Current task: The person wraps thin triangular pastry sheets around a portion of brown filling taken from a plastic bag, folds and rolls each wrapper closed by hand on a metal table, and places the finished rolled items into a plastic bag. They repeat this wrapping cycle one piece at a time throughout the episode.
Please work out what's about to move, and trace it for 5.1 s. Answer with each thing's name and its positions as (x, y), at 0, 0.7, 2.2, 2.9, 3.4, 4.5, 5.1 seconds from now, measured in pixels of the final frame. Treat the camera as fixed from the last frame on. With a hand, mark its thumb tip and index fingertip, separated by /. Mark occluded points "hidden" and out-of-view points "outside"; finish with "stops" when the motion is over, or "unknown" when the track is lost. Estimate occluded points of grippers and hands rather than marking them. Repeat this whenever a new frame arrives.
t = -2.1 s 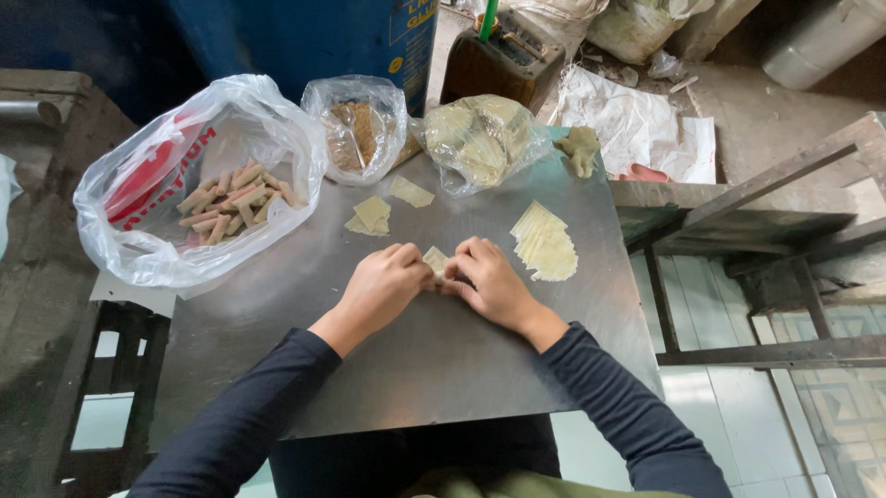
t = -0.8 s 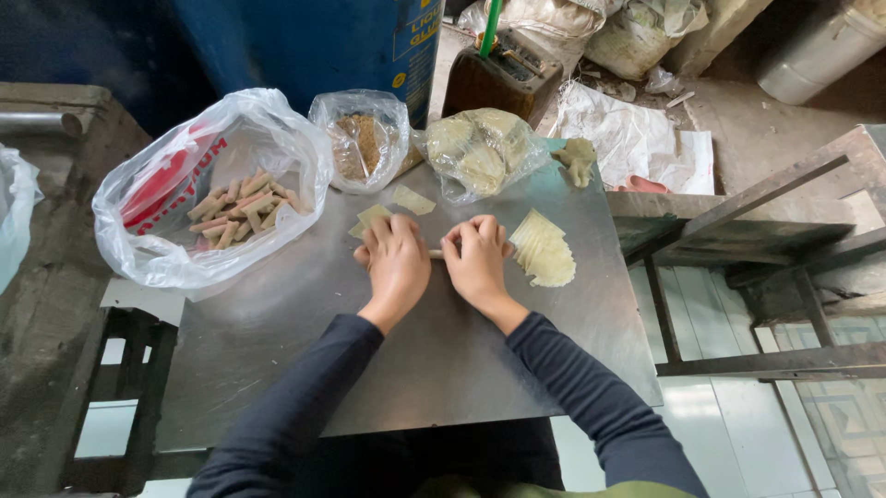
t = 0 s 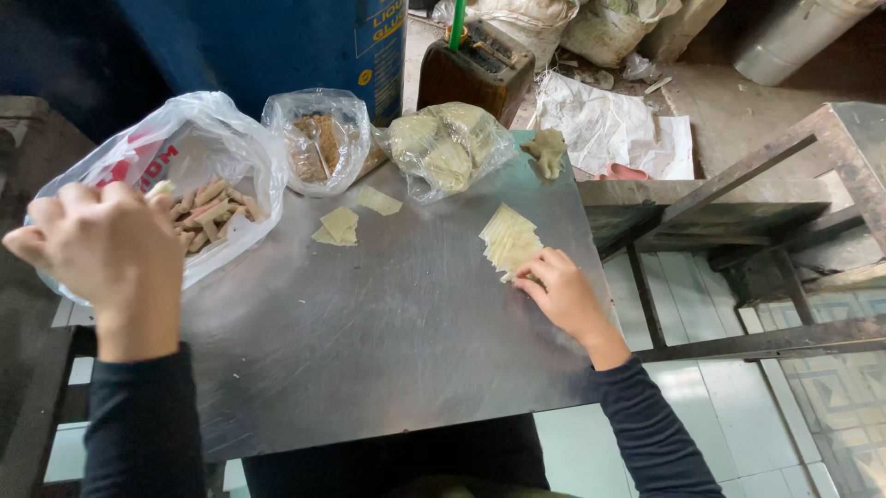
thin pastry wrapper: (518, 259) (521, 255) (414, 282) stops
small thin spoon: (318, 152) (318, 152) (320, 147) (330, 134) (366, 133) (447, 288) (446, 193)
left hand: (156, 205)/(117, 214) (503, 273)/(507, 262) (402, 280)/(397, 271) (396, 276)/(392, 267) (390, 283)/(391, 269) (388, 278)/(388, 265) (376, 285)/(391, 266)
right hand: (516, 285)/(522, 276) (515, 275)/(520, 264) (329, 164)/(324, 159) (334, 133)/(332, 128) (372, 136)/(371, 135) (486, 301)/(462, 289) (459, 203)/(459, 199)

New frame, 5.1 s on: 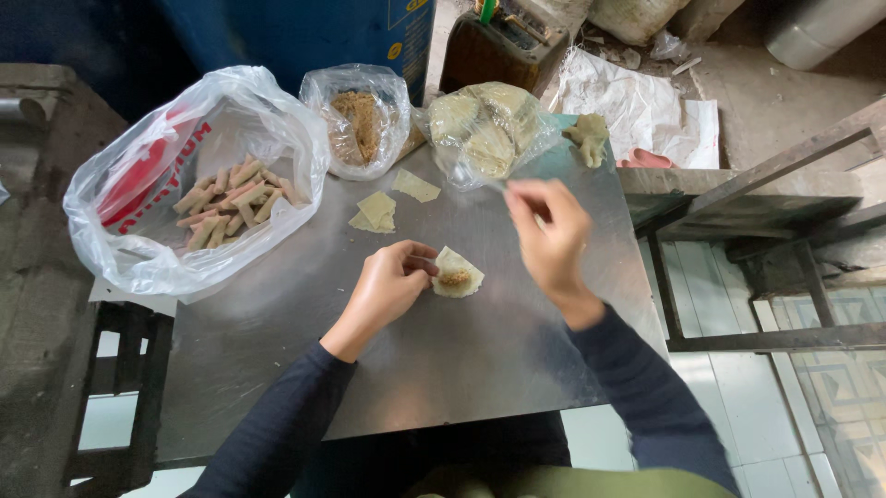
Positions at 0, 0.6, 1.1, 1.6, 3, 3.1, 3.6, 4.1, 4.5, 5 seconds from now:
thin pastry wrapper: (455, 274) (461, 274) (461, 273) (461, 274) (452, 269) (452, 268) (453, 263) (453, 259) (450, 234) hidden
small thin spoon: (496, 184) (364, 135) stops
left hand: (417, 276)/(431, 257) (445, 280)/(444, 259) (448, 281)/(448, 260) (447, 280)/(445, 260) (443, 271)/(437, 265) (443, 273)/(441, 270) (447, 263)/(443, 261) (445, 257)/(444, 254) (439, 224)/(431, 202) (367, 186)/(361, 187)
right hand: (513, 197)/(515, 193) (480, 262)/(486, 249) (482, 277)/(489, 270) (482, 276)/(489, 266) (458, 265)/(465, 257) (458, 271)/(461, 264) (458, 267)/(466, 259) (459, 262)/(461, 254) (457, 223)/(464, 214) (558, 232)/(563, 226)

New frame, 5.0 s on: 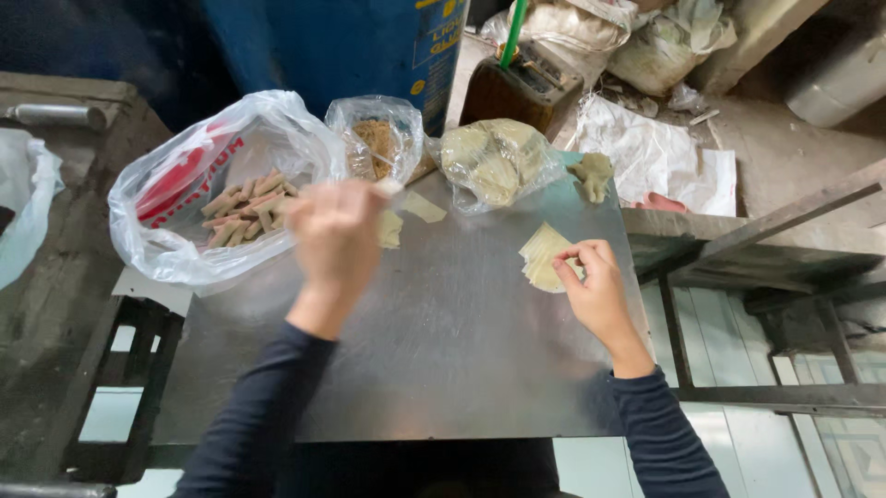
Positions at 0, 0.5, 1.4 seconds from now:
thin pastry wrapper: (552, 270) (550, 270) (472, 271)
left hand: (374, 201)/(369, 201) (510, 288)/(520, 277) (456, 251)/(470, 266)
right hand: (554, 259)/(558, 253) (549, 283)/(550, 278) (487, 264)/(488, 259)

